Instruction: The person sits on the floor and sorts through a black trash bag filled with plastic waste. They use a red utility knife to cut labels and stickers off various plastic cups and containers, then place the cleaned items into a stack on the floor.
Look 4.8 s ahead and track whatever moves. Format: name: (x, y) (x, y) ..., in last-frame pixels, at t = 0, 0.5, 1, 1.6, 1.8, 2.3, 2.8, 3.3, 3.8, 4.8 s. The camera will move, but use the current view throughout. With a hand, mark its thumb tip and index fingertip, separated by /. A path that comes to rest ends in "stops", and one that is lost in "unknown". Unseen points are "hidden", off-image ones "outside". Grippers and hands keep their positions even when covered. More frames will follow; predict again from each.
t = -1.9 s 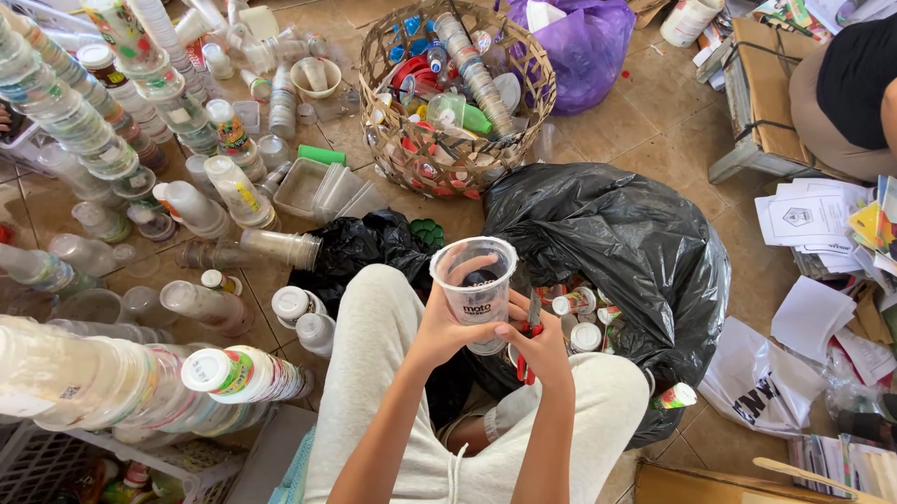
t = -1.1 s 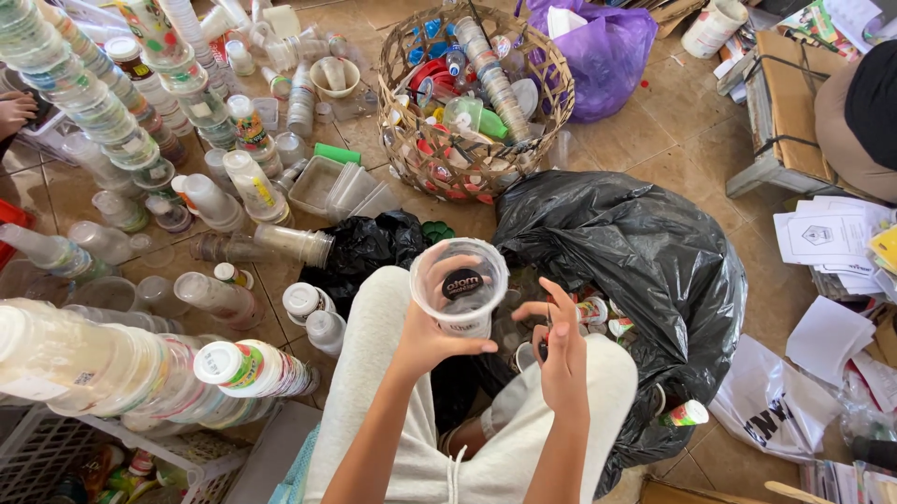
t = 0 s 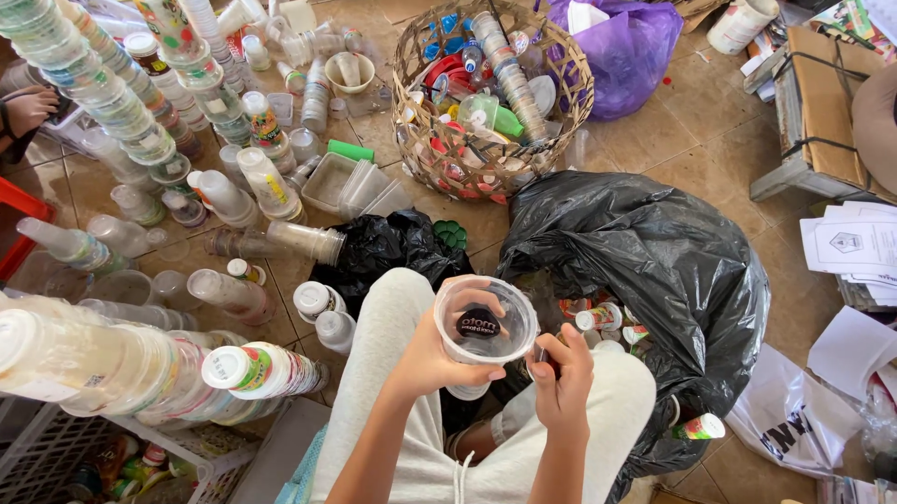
clear plastic cup with black logo: (479, 333) (487, 355) (490, 353) (496, 367) (482, 354) (465, 334) (469, 317) (467, 314) (458, 314) (459, 311)
red utility knife: (541, 357) hidden hidden hidden hidden hidden (517, 342) (510, 344) (504, 347) (506, 338)
left hand: (500, 380)/(497, 317) (502, 401)/(485, 304) (509, 405)/(493, 309) (497, 411)/(504, 317) (485, 411)/(493, 309) (470, 383)/(459, 302) (467, 362)/(475, 289) (485, 354)/(465, 270) (471, 349)/(455, 270) (479, 340)/(449, 267)
right hand: (539, 362)/(566, 322) (560, 388)/(582, 324) (578, 382)/(579, 317) (567, 364)/(560, 298) (562, 356)/(547, 296) (537, 336)/(528, 286) (542, 336)/(542, 289) (524, 327)/(546, 288) (519, 348)/(530, 298) (517, 339)/(538, 295)

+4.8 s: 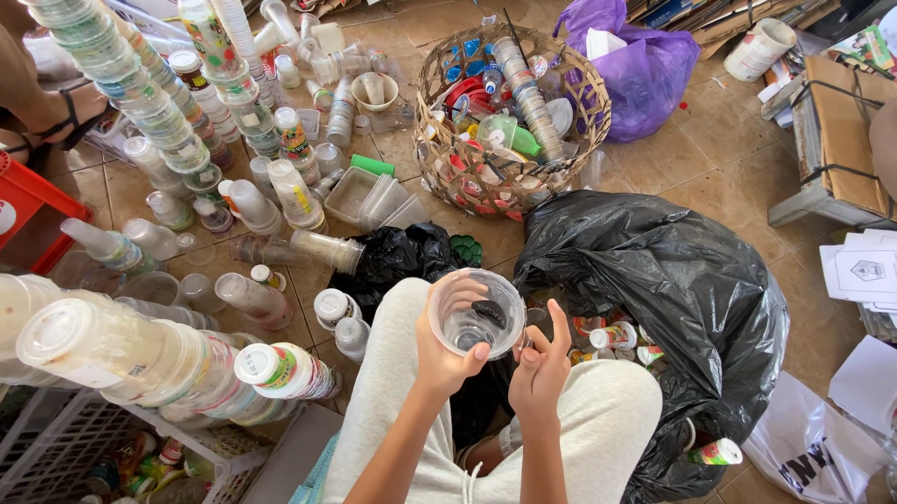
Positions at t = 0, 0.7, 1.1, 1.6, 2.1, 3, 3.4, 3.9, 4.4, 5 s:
clear plastic cup with black logo: (475, 318) (490, 334) (488, 339) (470, 322) (468, 322) (458, 315) (469, 330) (506, 301) (483, 293) (444, 322)
red utility knife: (520, 347) (530, 365) (529, 365) (528, 366) (536, 364) (501, 366) (537, 365) (564, 372) (552, 371) (522, 381)
left hand: (494, 347)/(466, 275) (506, 365)/(488, 289) (500, 369)/(491, 295) (480, 350)/(475, 282) (474, 349)/(478, 286) (475, 372)/(456, 270) (481, 355)/(474, 293) (473, 330)/(463, 266) (492, 338)/(476, 278) (499, 349)/(433, 286)
right hand: (532, 349)/(553, 305) (554, 352)/(566, 301) (552, 346)/(557, 298) (552, 353)/(523, 305) (519, 335)/(513, 331) (520, 302)/(494, 294) (524, 332)/(529, 322) (549, 340)/(556, 332) (520, 352)/(540, 334) (538, 400)/(529, 340)

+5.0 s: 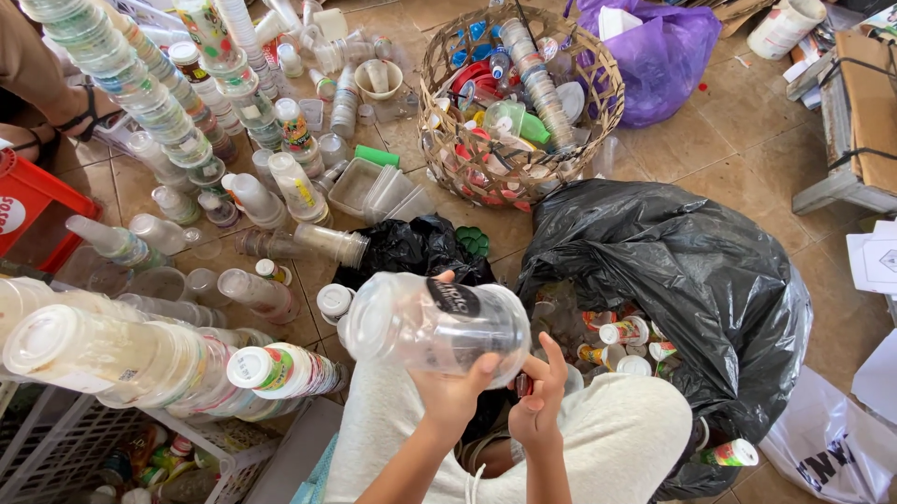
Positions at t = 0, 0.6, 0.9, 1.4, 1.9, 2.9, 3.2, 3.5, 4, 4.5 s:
clear plastic cup with black logo: (439, 326) (470, 322) (479, 338) (477, 336) (475, 335) (469, 328) (476, 329) (477, 336) (477, 337) (472, 321)
left hand: (496, 355)/(428, 289) (519, 341)/(476, 281) (526, 349)/(479, 299) (525, 355)/(483, 294) (514, 365)/(485, 294) (500, 360)/(473, 289) (504, 369)/(485, 291) (500, 378)/(496, 299) (504, 391)/(502, 322) (491, 358)/(485, 283)
right hand: (539, 404)/(531, 340) (552, 378)/(561, 327) (566, 364)/(578, 309) (572, 363)/(568, 302) (575, 363)/(554, 301) (550, 339)/(535, 291) (557, 342)/(538, 290) (556, 344)/(533, 294) (555, 334)/(520, 285) (540, 303)/(495, 278)

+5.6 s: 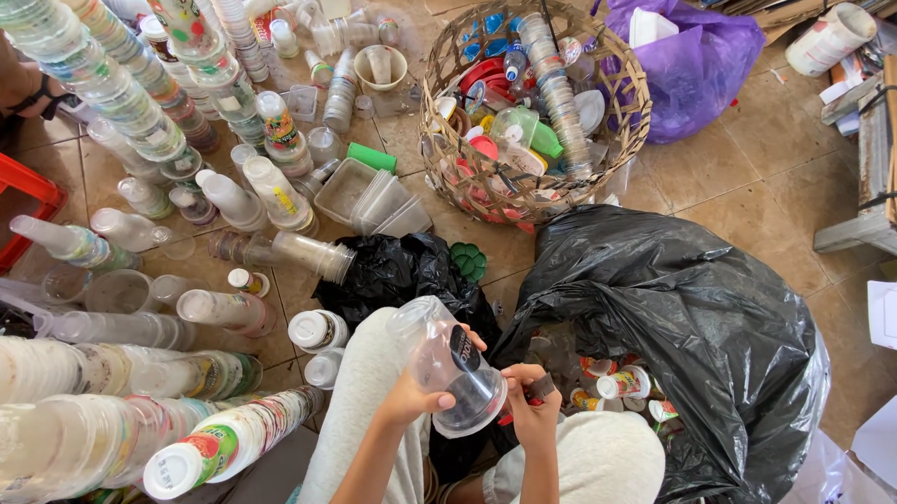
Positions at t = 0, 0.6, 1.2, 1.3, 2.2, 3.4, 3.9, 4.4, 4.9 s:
clear plastic cup with black logo: (448, 364) (448, 339) (414, 342) (410, 354) (469, 362) (484, 371) (494, 395) (469, 416) (458, 373)
red utility knife: (524, 400) (521, 389) (486, 398) (489, 403) (529, 459) (543, 408) (546, 413) (549, 417) (532, 424)
left hand: (454, 399)/(465, 328) (448, 348)/(461, 319) (422, 355)/(401, 311) (440, 365)/(401, 316) (506, 412)/(466, 293) (516, 386)/(443, 323) (522, 420)/(462, 335) (482, 453)/(454, 336) (470, 404)/(431, 306)
right hand: (508, 381)/(507, 375) (512, 362)/(510, 360) (473, 357)/(473, 359) (485, 356)/(477, 366) (595, 432)/(525, 379) (571, 399)/(520, 388) (578, 404)/(527, 402) (611, 415)/(532, 405) (573, 420)/(515, 405)

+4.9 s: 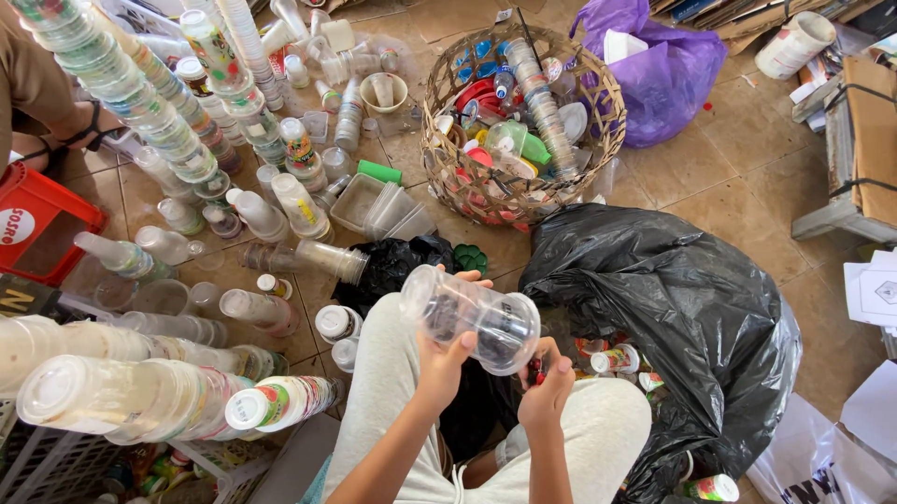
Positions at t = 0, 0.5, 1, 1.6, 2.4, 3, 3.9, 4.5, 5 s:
clear plastic cup with black logo: (469, 318) (460, 323) (403, 321) (425, 326) (350, 366) (334, 372) (152, 351) (167, 357) (165, 352)
red utility knife: (534, 370) (522, 376) (529, 371) (494, 341) (437, 350) (451, 351) (445, 346) (434, 362) (451, 362)
left hand: (480, 337)/(445, 268) (480, 348)/(427, 263) (421, 340)/(394, 269) (453, 335)/(403, 284) (394, 370)/(349, 339) (383, 373)/(323, 339) (196, 337)/(124, 331) (213, 340)/(142, 339) (217, 344)/(130, 338)
right hand: (568, 359)/(519, 358) (522, 355)/(507, 366) (518, 344)/(517, 342) (510, 342)/(528, 267) (449, 346)/(460, 272) (477, 316)/(444, 270) (466, 305)/(427, 273) (443, 315)/(408, 293) (464, 313)/(424, 292)

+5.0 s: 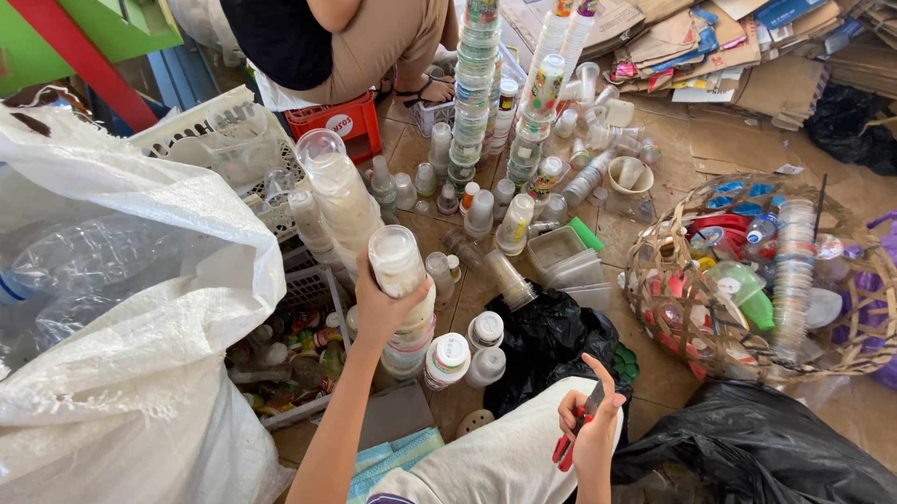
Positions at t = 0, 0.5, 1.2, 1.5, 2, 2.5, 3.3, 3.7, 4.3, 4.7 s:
clear plastic cup with black logo: (398, 269) (391, 270) (389, 265) (390, 261) (385, 258) (389, 248) hidden hidden hidden hidden
red utility knife: (579, 426) (597, 442) (594, 453) (585, 449) (576, 446) (583, 453) outside outside outside outside
left hand: (426, 285)/(385, 246) (414, 301)/(374, 258) (409, 316)/(362, 266) (408, 319)/(363, 265) (405, 317)/(359, 263) (415, 377)/(402, 364) (562, 443)/(580, 456) outside (668, 501)/(667, 488) (691, 478)/(688, 469)
right hand: (624, 396)/(584, 354) (654, 419)/(604, 371) (647, 427)/(603, 385) (634, 422)/(592, 381) (624, 414)/(583, 378) (636, 428)/(595, 386) outside/(649, 486) outside outside outside

